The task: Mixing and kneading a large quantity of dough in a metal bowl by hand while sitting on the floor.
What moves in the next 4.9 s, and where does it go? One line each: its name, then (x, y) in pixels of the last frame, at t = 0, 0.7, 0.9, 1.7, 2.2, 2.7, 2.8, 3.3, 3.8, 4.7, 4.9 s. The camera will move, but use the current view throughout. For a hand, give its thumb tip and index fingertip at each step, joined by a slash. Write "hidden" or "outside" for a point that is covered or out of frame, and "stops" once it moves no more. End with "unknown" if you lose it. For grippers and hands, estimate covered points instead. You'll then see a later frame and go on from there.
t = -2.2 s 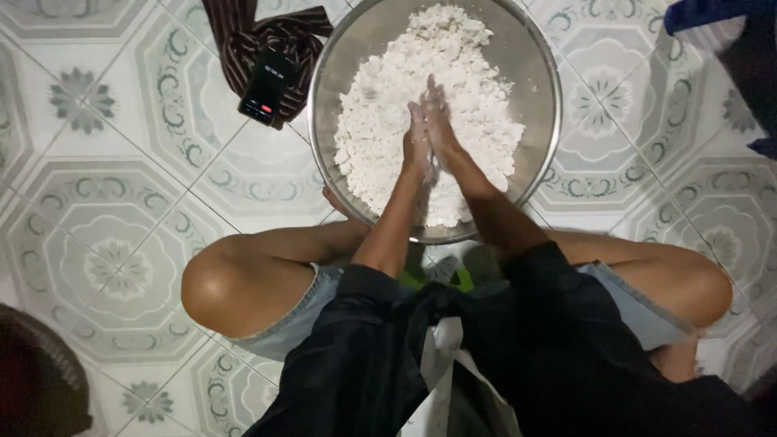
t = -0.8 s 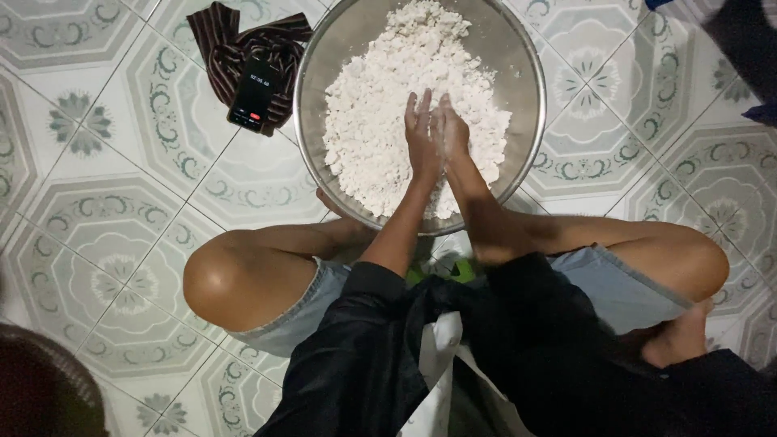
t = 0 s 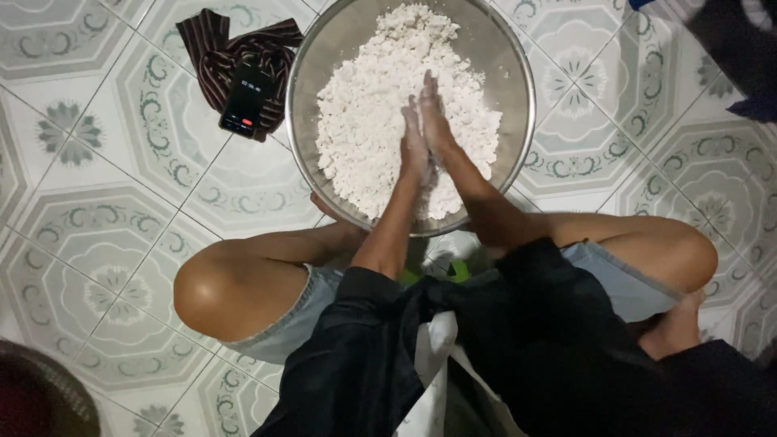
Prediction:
left hand: (402, 111)/(406, 95) (340, 120)/(323, 129) (334, 144)/(312, 145) (359, 104)/(361, 120) (391, 109)/(386, 112) (385, 103)/(376, 101) (391, 110)/(384, 99) (407, 118)/(399, 98) (402, 104)/(418, 122) (404, 132)/(401, 126) (438, 157)/(426, 132)
right hand: (419, 93)/(427, 70) (483, 87)/(491, 96) (499, 100)/(494, 119) (473, 80)/(468, 96) (441, 78)/(455, 81) (439, 108)/(449, 98) (444, 90)/(440, 99) (412, 100)/(433, 97) (414, 103)/(421, 78) (439, 97)/(458, 61) (442, 114)/(460, 97)

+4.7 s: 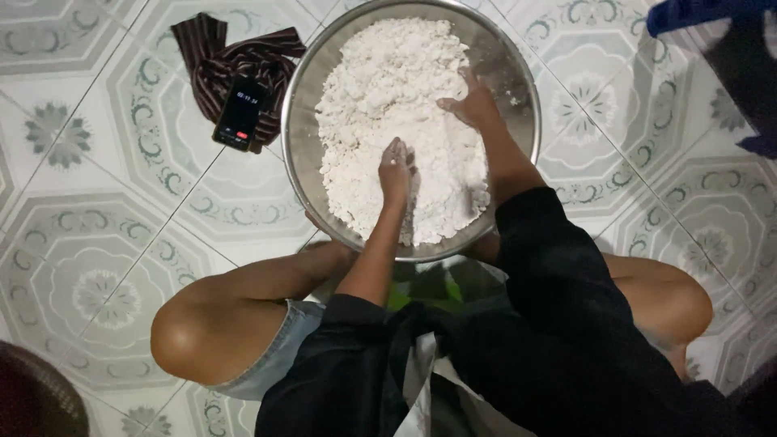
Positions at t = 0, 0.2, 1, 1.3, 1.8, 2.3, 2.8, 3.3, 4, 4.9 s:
left hand: (403, 149)/(401, 140) (438, 176)/(426, 150) (456, 155)/(436, 133) (412, 133)/(413, 141) (417, 137)/(410, 114) (404, 128)/(424, 130) (401, 137)/(425, 131) (365, 125)/(354, 122) (388, 137)/(354, 126) (361, 132)/(375, 147)
right hand: (442, 110)/(463, 74) (444, 127)/(464, 109) (454, 126)/(438, 126) (428, 152)/(429, 138) (439, 138)/(438, 121) (433, 128)/(431, 108) (404, 120)/(422, 88) (405, 222)/(417, 170) (419, 133)/(411, 101) (421, 208)/(417, 168)

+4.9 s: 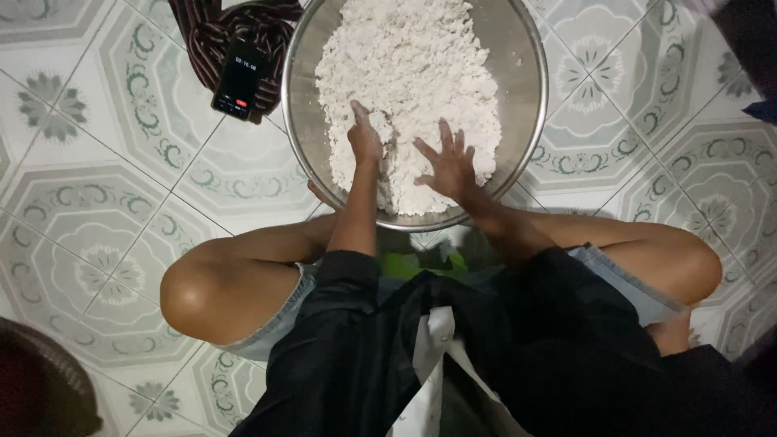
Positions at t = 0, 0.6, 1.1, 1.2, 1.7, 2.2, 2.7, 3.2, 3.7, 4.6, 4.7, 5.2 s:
left hand: (358, 98)/(373, 118) (404, 120)/(403, 105) (420, 120)/(405, 115) (406, 102)/(403, 98) (415, 110)/(417, 98) (410, 107)/(424, 102) (396, 96)/(416, 97) (392, 104)/(380, 93) (401, 107)/(397, 101) (408, 104)/(413, 88) (394, 96)/(404, 88) (375, 95)/(403, 88)
right hand: (420, 179)/(415, 138) (434, 97)/(454, 95) (428, 128)/(431, 127) (427, 132)/(441, 120) (432, 112)/(429, 102) (424, 105)/(422, 89) (427, 67)/(438, 44) (468, 84)/(479, 76) (411, 125)/(426, 102) (416, 101)/(426, 72) (417, 109)/(426, 80) (401, 72)/(413, 47)

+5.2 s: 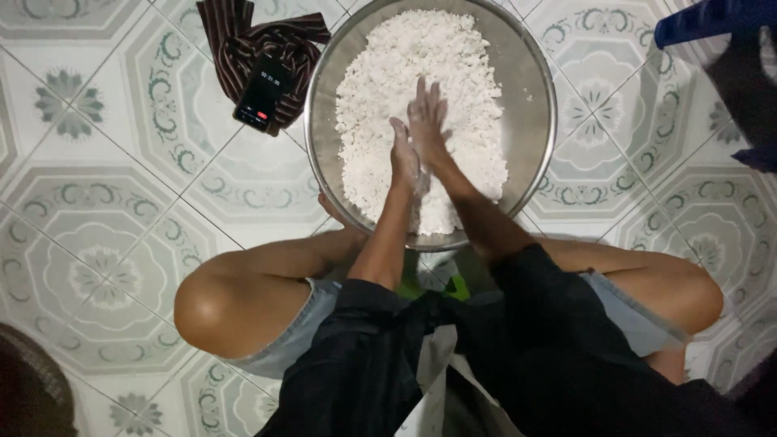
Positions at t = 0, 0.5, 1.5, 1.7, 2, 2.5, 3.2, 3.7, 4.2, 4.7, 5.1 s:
crumbly white dough: (420, 119) (414, 115) (417, 127) (418, 128) (415, 124) (406, 127) (410, 129) (407, 130) (410, 135) (412, 127) (411, 127)
left hand: (387, 120)/(412, 113) (389, 140)/(378, 121) (403, 128)/(393, 113) (419, 132)/(414, 116) (424, 136)/(430, 125) (349, 155)/(326, 153) (427, 154)/(414, 128) (396, 131)/(387, 118) (407, 130)/(419, 112) (343, 151)/(348, 159) (366, 129)/(352, 152)
right hand: (412, 98)/(424, 75) (398, 82)/(404, 60) (417, 148)/(415, 138) (444, 119)/(435, 117) (436, 109)/(446, 87) (461, 121)/(476, 122) (436, 131)/(434, 131) (425, 141)/(415, 127) (438, 120)/(440, 101) (513, 160)/(493, 170) (502, 152)/(480, 163)

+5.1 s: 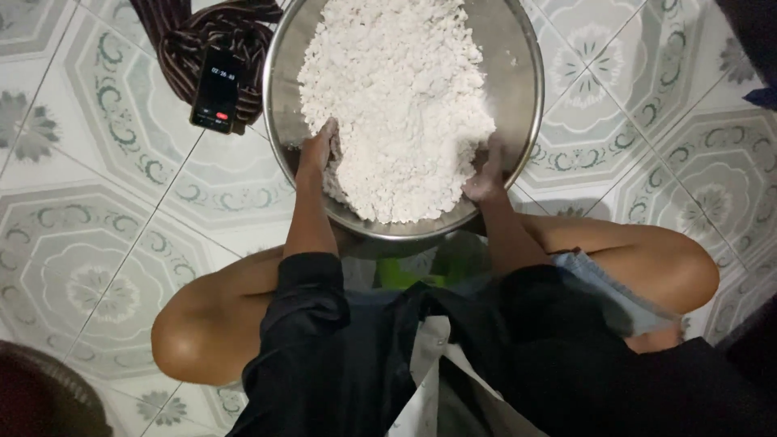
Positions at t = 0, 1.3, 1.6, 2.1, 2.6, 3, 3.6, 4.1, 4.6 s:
crumbly white dough: (395, 106) (395, 114) (394, 109) (393, 99) (389, 97) (389, 95) (390, 98) (387, 98) (385, 89)
left hand: (345, 112)/(334, 136) (378, 141)/(369, 127) (385, 112)/(371, 103) (398, 111)/(373, 102) (373, 128)/(361, 125) (349, 129)/(342, 111) (378, 128)/(364, 101) (375, 106)/(397, 113) (372, 92)/(375, 84)
right hand: (494, 129)/(471, 140) (462, 147)/(465, 146) (448, 104)/(444, 91) (403, 102)/(411, 80) (420, 97)/(429, 93) (356, 89)/(348, 42) (402, 81)/(416, 101) (383, 85)/(400, 57) (436, 25)/(458, 6)

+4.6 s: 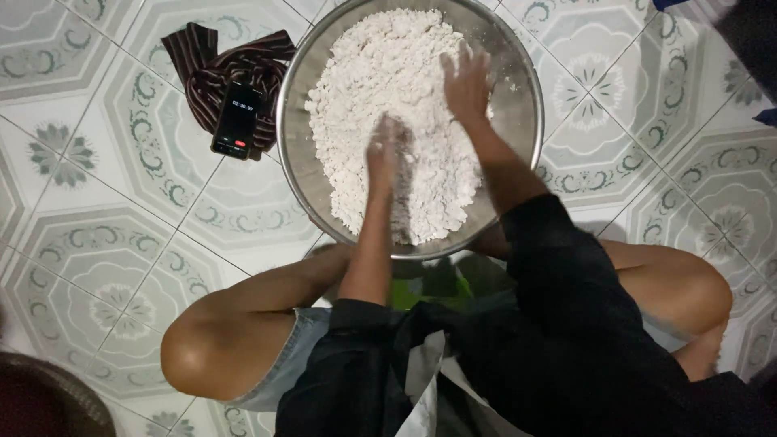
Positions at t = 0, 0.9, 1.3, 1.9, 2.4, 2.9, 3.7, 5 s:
crumbly white dough: (397, 121) (405, 138) (402, 143) (398, 142) (396, 135) (400, 131) (393, 130) (399, 135)
left hand: (385, 125)/(388, 118) (402, 150)/(388, 130) (395, 156)/(405, 145) (378, 150)/(401, 133) (385, 140)/(409, 124) (334, 168)/(340, 183) (360, 159)/(360, 173) (393, 151)/(380, 143)
right hand: (443, 62)/(463, 44) (412, 154)/(410, 149) (401, 145)/(405, 132) (404, 122)/(416, 99) (415, 118)/(425, 95) (500, 132)/(489, 154) (437, 168)/(437, 151) (423, 135)/(444, 128)

